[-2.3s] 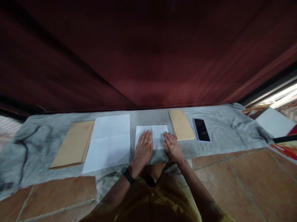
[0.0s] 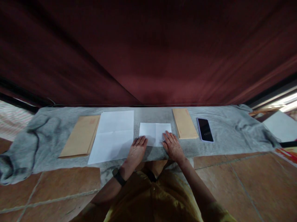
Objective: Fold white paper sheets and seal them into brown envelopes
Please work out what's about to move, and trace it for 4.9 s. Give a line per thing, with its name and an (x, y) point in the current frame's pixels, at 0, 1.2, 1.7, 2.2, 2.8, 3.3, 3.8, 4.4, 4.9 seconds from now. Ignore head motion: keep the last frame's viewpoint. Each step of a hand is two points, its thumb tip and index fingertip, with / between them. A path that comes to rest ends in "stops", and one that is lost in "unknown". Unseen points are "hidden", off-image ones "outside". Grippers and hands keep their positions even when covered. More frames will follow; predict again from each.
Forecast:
left hand: (143, 146)/(148, 141) (139, 139)/(131, 127) (140, 138)/(141, 134) (144, 142)/(141, 134) (143, 142)/(141, 135) (157, 155)/(159, 146) (158, 158)/(164, 151) (148, 157)/(154, 151) (160, 158)/(159, 148)
right hand: (164, 144)/(164, 135) (168, 134)/(163, 128) (166, 134)/(164, 134) (163, 137)/(161, 137) (164, 142)/(161, 137) (164, 146)/(159, 141) (163, 127)/(162, 122) (171, 133)/(172, 130) (157, 152)/(152, 144)

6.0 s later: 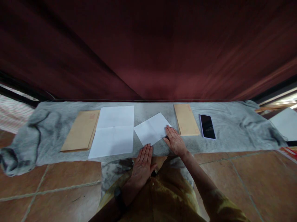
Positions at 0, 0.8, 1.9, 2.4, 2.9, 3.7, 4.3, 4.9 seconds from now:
folded white paper sheet: (153, 129) (153, 129) (153, 129) (154, 129) (156, 132) (154, 135) (154, 136) (154, 132)
left hand: (154, 162)/(152, 148) (163, 157)/(158, 142) (151, 148)/(149, 137) (148, 127)/(145, 119) (147, 132)/(146, 132) (146, 140)/(143, 138) (138, 146)/(143, 138) (141, 139)/(144, 131)
right hand: (165, 139)/(165, 128) (160, 148)/(157, 138) (167, 139)/(167, 130) (166, 146)/(168, 135) (166, 141)/(167, 132) (171, 145)/(167, 135) (169, 144)/(164, 138) (167, 140)/(164, 136)

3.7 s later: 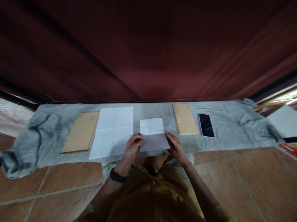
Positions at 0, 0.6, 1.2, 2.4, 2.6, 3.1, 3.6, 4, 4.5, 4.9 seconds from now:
left hand: (145, 140)/(143, 138) (138, 146)/(143, 138) (141, 139)/(144, 132) (143, 136)/(140, 128) (143, 135)/(140, 128) (143, 136)/(140, 128) (143, 136)/(141, 128) (143, 135)/(141, 128) (143, 135)/(143, 130) (158, 146)/(159, 138)
right hand: (171, 144)/(167, 135) (169, 143)/(163, 137) (167, 139)/(163, 136) (166, 136)/(166, 129) stops

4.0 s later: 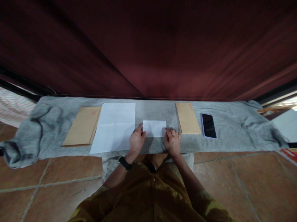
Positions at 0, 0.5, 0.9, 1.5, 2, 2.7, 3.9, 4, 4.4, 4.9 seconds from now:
left hand: (144, 132)/(142, 126) (144, 132)/(144, 127) (159, 144)/(160, 136) (155, 146)/(158, 136) (153, 146)/(155, 135) (151, 147)/(151, 135) (152, 145)/(153, 135) (153, 144)/(153, 134) (157, 136)/(160, 128) (154, 131)/(153, 122)
right hand: (167, 135)/(165, 129) (167, 135)/(165, 129) (166, 135)/(165, 129) (153, 142)/(153, 133) (152, 144)/(154, 133) (154, 145)/(156, 134) (157, 144)/(158, 134) stops

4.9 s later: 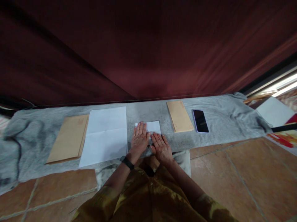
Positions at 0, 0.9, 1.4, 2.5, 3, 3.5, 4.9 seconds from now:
left hand: (148, 134)/(145, 124) (151, 146)/(152, 138) (152, 146)/(153, 137) (154, 146)/(156, 137) (153, 146)/(154, 137) (148, 149)/(147, 137) (146, 148)/(145, 138)
right hand: (151, 147)/(151, 136) (152, 139)/(152, 130) (153, 133)/(153, 126) (157, 146)/(156, 136) (158, 145)/(157, 136) (152, 147)/(150, 139) (154, 144)/(152, 136)

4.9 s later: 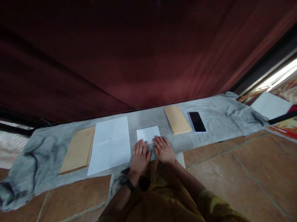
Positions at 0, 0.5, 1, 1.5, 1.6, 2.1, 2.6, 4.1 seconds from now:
left hand: (148, 152)/(147, 142) (149, 153)/(148, 143) (157, 154)/(152, 145) (152, 156)/(146, 145) (152, 154)/(147, 144) (155, 144)/(154, 134) (154, 149)/(150, 138) (153, 151)/(151, 141)
right hand: (155, 148)/(153, 140) (156, 147)/(153, 140) (147, 140)/(144, 134) (154, 139)/(153, 131) (154, 139)/(153, 131) (155, 139)/(154, 131) (158, 139)/(156, 131) (160, 140)/(162, 141)

